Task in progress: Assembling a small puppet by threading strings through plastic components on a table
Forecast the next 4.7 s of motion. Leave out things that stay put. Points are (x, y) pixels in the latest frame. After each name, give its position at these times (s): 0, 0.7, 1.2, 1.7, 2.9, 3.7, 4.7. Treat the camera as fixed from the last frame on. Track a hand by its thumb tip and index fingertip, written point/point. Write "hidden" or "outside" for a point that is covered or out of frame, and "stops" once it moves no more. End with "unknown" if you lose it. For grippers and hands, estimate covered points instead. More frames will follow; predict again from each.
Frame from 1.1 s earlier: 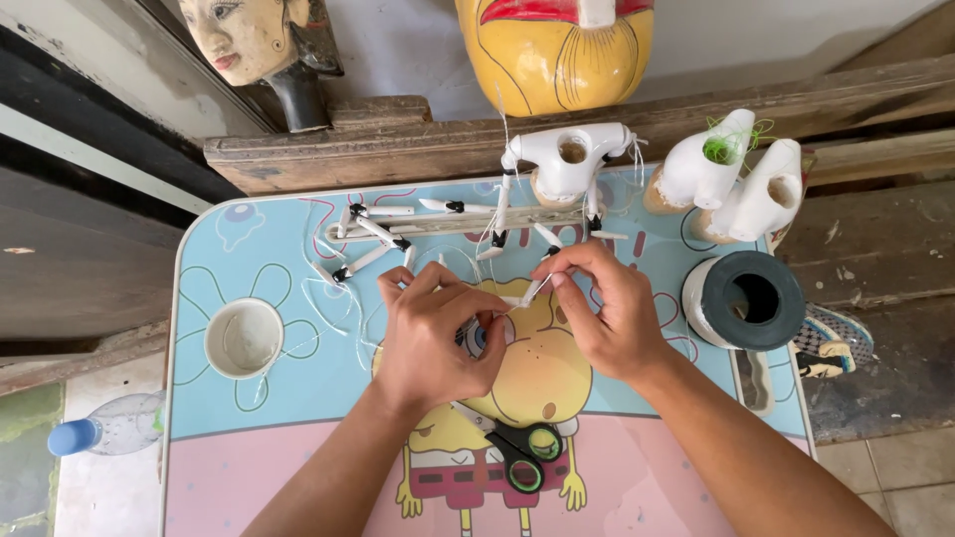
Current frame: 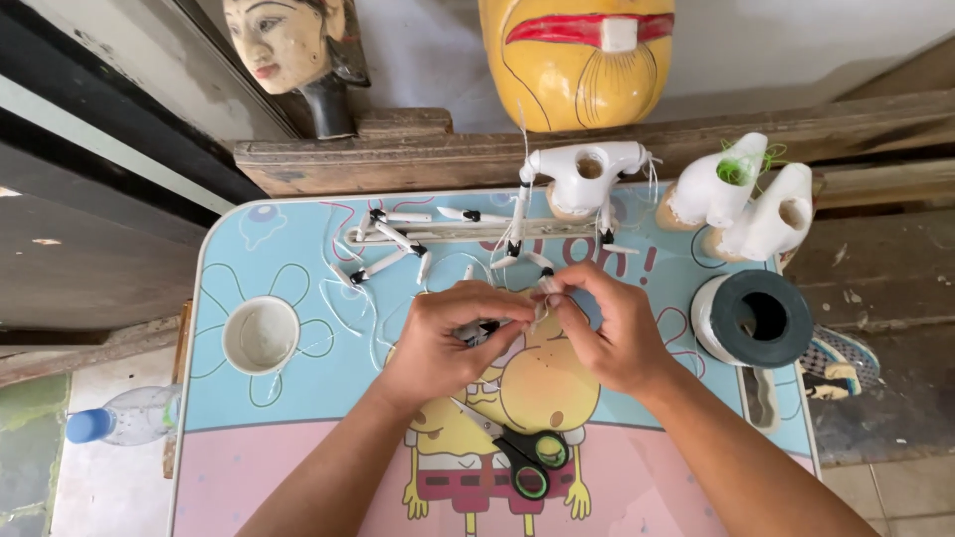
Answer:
white puppet limb with black joint and string: (545, 272) (533, 273) (533, 277) (528, 270) (525, 265) (516, 267) (514, 270)
left hand: (523, 327)/(531, 315) (523, 315)/(522, 286) (530, 321)/(537, 307) (525, 312)/(534, 294) (522, 312)/(525, 303) (512, 311)/(522, 317) (516, 307)/(516, 326)
right hand: (555, 295)/(549, 290) (551, 300)/(548, 296) (543, 305)/(539, 299) (545, 304)/(540, 282) (534, 320)/(528, 314) (532, 320)/(535, 294) (535, 310)/(524, 304)

